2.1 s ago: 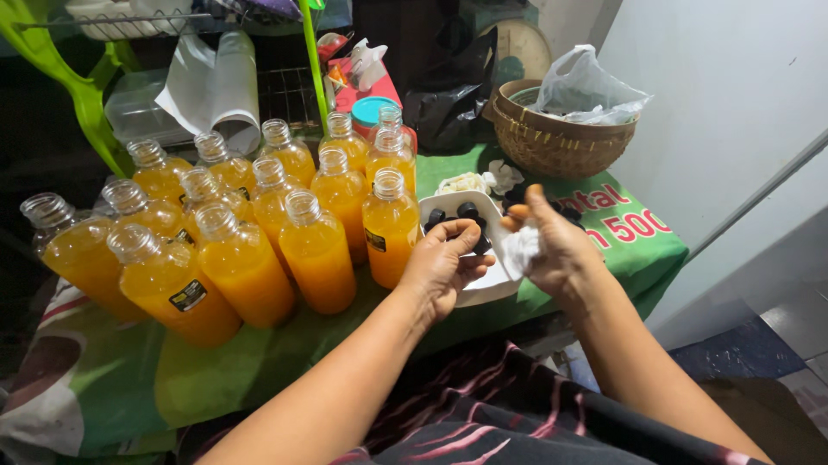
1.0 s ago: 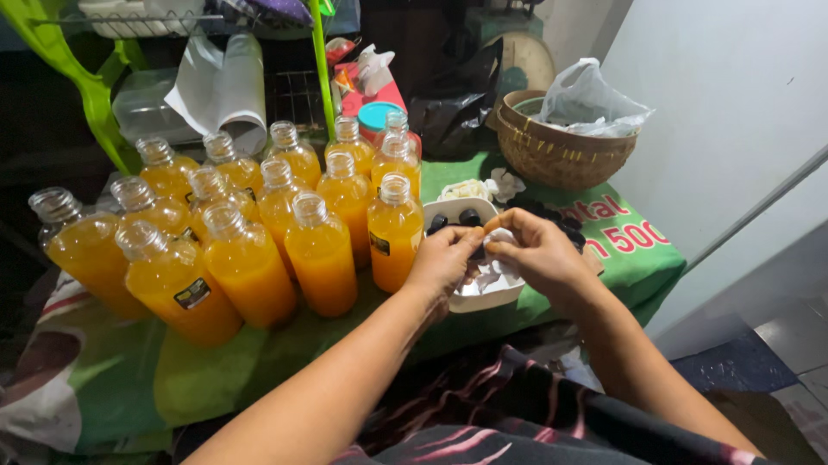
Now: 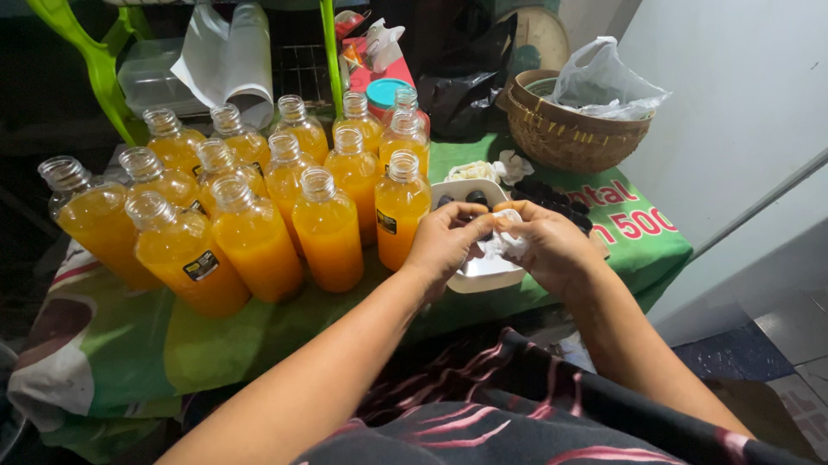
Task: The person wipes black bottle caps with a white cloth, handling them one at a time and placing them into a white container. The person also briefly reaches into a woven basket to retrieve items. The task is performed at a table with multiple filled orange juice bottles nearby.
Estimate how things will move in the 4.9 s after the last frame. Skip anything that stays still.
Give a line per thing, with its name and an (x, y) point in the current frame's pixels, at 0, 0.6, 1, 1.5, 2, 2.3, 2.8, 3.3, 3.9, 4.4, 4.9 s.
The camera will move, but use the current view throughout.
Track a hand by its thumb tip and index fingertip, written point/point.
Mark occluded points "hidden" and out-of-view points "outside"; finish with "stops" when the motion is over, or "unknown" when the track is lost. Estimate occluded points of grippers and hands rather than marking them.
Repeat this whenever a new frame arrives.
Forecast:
white cloth: (506, 236) (505, 241) (518, 221) (499, 225) (501, 229) (513, 246) (539, 247) (578, 269) (536, 251) (467, 268) (508, 251)
black bottle cap: (484, 232) (484, 224) (477, 228) (477, 234) (484, 234) (493, 226) (510, 224) (575, 245) (574, 250) (573, 256) hidden
black bottle cap: hidden hidden hidden hidden hidden hidden hidden (451, 238) hidden hidden (480, 217)
left hand: (491, 221)/(490, 218) (493, 230)/(487, 216) (477, 208)/(475, 213) (471, 210)/(485, 217) (473, 222)/(482, 227) (479, 218)/(484, 223) (489, 224)/(494, 227) (482, 285)/(478, 276) (471, 277)/(466, 228) (465, 279)/(462, 233) (486, 231)/(479, 204)
right hand: (502, 221)/(494, 210) (501, 229)/(495, 215) (524, 208)/(524, 196) (490, 220)/(496, 214) (491, 222)/(496, 218) (506, 230)/(492, 216) (532, 220)/(521, 219) (581, 252)/(586, 250) (529, 232)/(531, 226) (472, 265)/(460, 265) (499, 224)/(493, 227)

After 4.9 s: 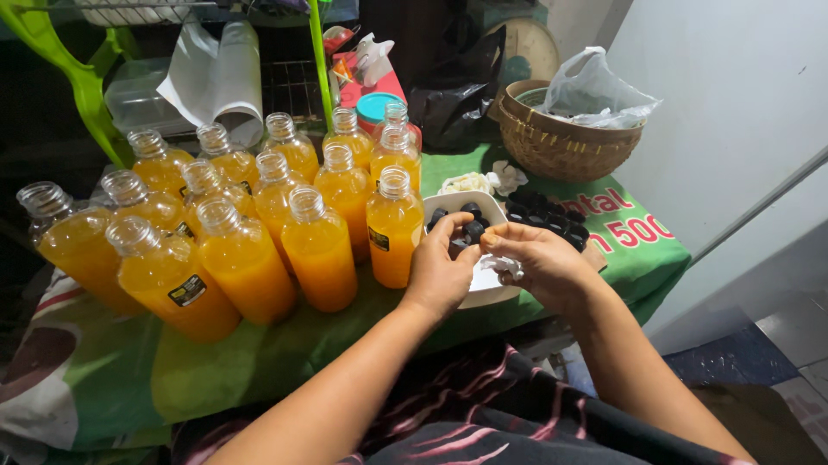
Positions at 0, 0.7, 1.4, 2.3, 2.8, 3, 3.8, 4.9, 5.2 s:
white cloth: (502, 267) (506, 247) (513, 249) (515, 254) (515, 256) (515, 259) (489, 242) (489, 240) (476, 255)
black bottle cap: (474, 234) (478, 230) (487, 235) (489, 236) (487, 238) (490, 246) (469, 242) (472, 238) (462, 248)
left hand: (480, 247)/(472, 220) (482, 240)/(483, 220) (488, 248)/(492, 225) (494, 248)/(495, 228) (497, 250)/(495, 230) (495, 236)/(493, 239) (465, 220)/(480, 226) (462, 225)/(473, 232) (458, 228)/(466, 226)
right hand: (492, 240)/(487, 243) (496, 233)/(488, 224) (507, 233)/(506, 220) (506, 234)/(505, 220) (507, 235)/(505, 221) (507, 233)/(504, 222) (486, 236)/(492, 223) (494, 237)/(487, 219) (479, 250)/(472, 232)

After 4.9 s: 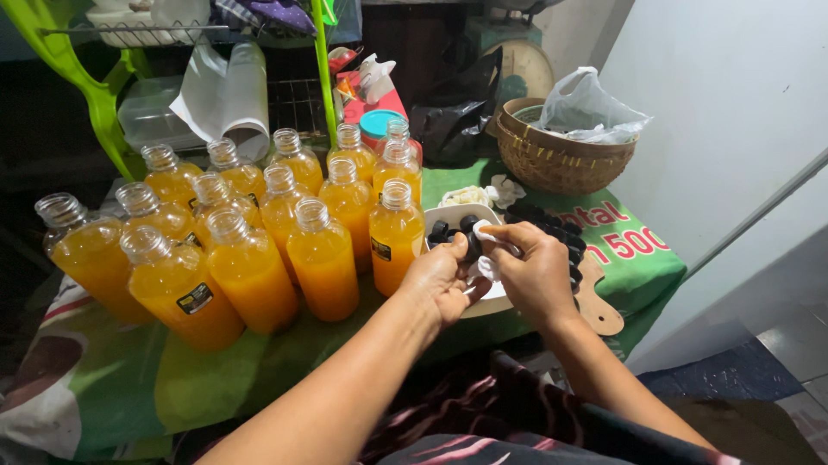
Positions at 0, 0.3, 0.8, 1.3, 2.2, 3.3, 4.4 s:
white cloth: (486, 249) (474, 263) (507, 273) (521, 277) (600, 296) (574, 307) (499, 293)
black bottle cap: (471, 248) (461, 258) (477, 246) (486, 237) (592, 258) hidden (583, 261)
left hand: (461, 236)/(471, 242) (457, 238)/(464, 237) (461, 241)/(468, 247) (473, 238)/(487, 245) (482, 251)/(488, 250) (470, 257)/(478, 254) (472, 249)/(466, 237)
right hand: (491, 246)/(485, 229) (477, 258)/(470, 242) (517, 254)/(498, 247) (512, 239)/(497, 245) (600, 267)/(600, 258) (558, 278)/(579, 273) (477, 260)/(473, 264)

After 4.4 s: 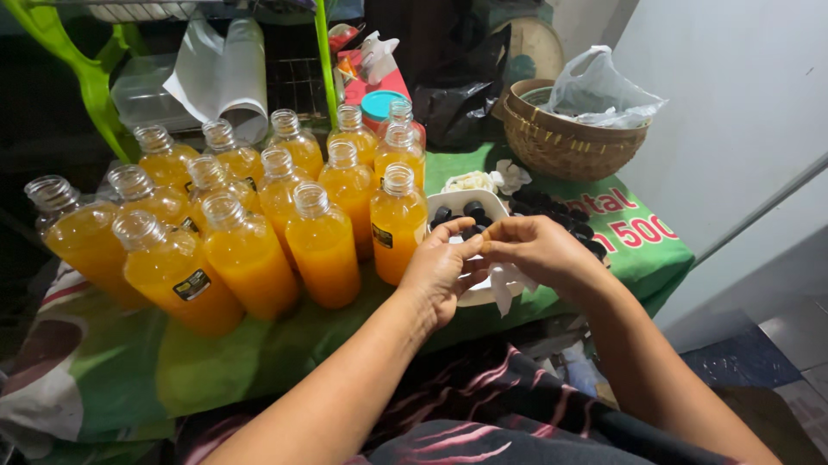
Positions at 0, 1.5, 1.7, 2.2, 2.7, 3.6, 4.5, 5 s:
white cloth: (506, 282) (505, 265) (502, 271) (505, 274) (509, 237) (477, 248) (507, 246) (525, 276)
black bottle cap: (474, 235) (490, 233) (484, 245) (484, 250) (486, 244) (463, 252) (481, 247) (491, 240)
left hand: (479, 236)/(473, 224) (491, 248)/(494, 231) (489, 228)/(496, 250) (493, 226)/(495, 252) (483, 216)/(496, 228) (459, 227)/(473, 230) (467, 227)/(478, 233) (473, 220)/(487, 229)
right hand: (484, 248)/(480, 252) (507, 243)/(512, 226) (507, 249)/(508, 234) (502, 248)/(506, 239) (526, 223)/(527, 210) (486, 248)/(488, 236) (517, 243)/(513, 225) (516, 232)/(500, 236)

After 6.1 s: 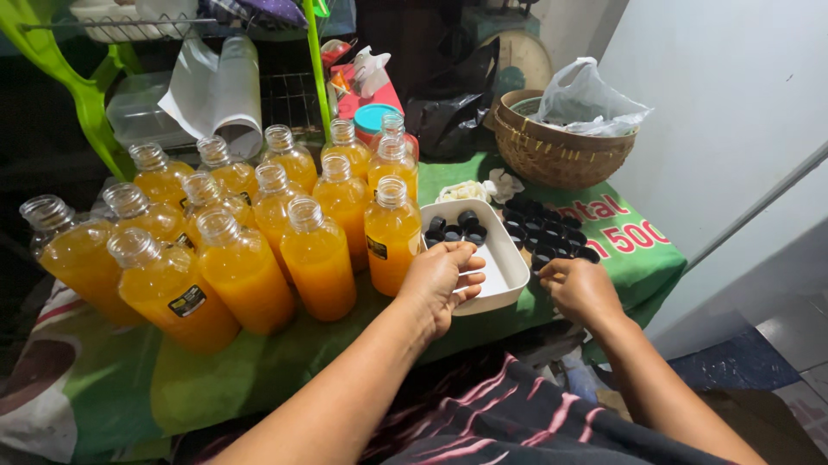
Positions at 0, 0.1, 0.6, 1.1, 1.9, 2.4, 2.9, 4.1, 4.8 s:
white cloth: hidden hidden hidden (459, 258) (514, 286) (491, 253) (494, 265) (499, 278) (505, 247)
black bottle cap: hidden hidden (454, 236) (450, 236) (478, 257) (471, 249) (476, 253) (478, 263) (467, 258)
left hand: (469, 245)/(473, 250) (468, 245)/(472, 250) (465, 252)/(467, 255) (453, 259)/(455, 262) (473, 251)/(470, 239) (463, 238)/(467, 238) (477, 233)/(481, 237) (480, 243)/(481, 257) (464, 239)/(466, 241)
right hand: (545, 282)/(542, 275) (547, 279)/(545, 271) (550, 252)/(552, 244) (460, 268)/(451, 257) (493, 259)/(481, 261) (486, 249)/(477, 238) (491, 244)/(488, 229) (494, 259)/(492, 248) (514, 239)/(511, 219)

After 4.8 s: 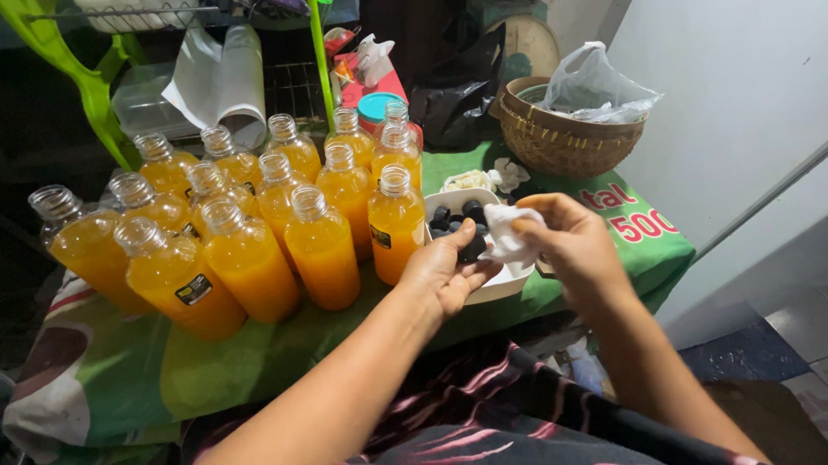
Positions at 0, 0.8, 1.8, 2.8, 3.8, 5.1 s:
white cloth: (510, 234) (490, 238) (524, 266) (574, 285) hidden (501, 259)
black bottle cap: (471, 245) (474, 246) (489, 236) (566, 257) hidden hidden
black bottle cap: hidden hidden hidden (455, 225) (447, 228) (485, 228)
left hand: (468, 226)/(471, 228) (467, 228)/(479, 229) (474, 221)/(485, 223) (482, 253)/(483, 253) (475, 259)/(475, 254) (490, 232)/(495, 218)
right hand: (519, 226)/(516, 205) (491, 240)/(489, 226) (511, 233)/(502, 228) (579, 267)/(569, 262) (456, 237)/(453, 224) (503, 235)/(499, 219)

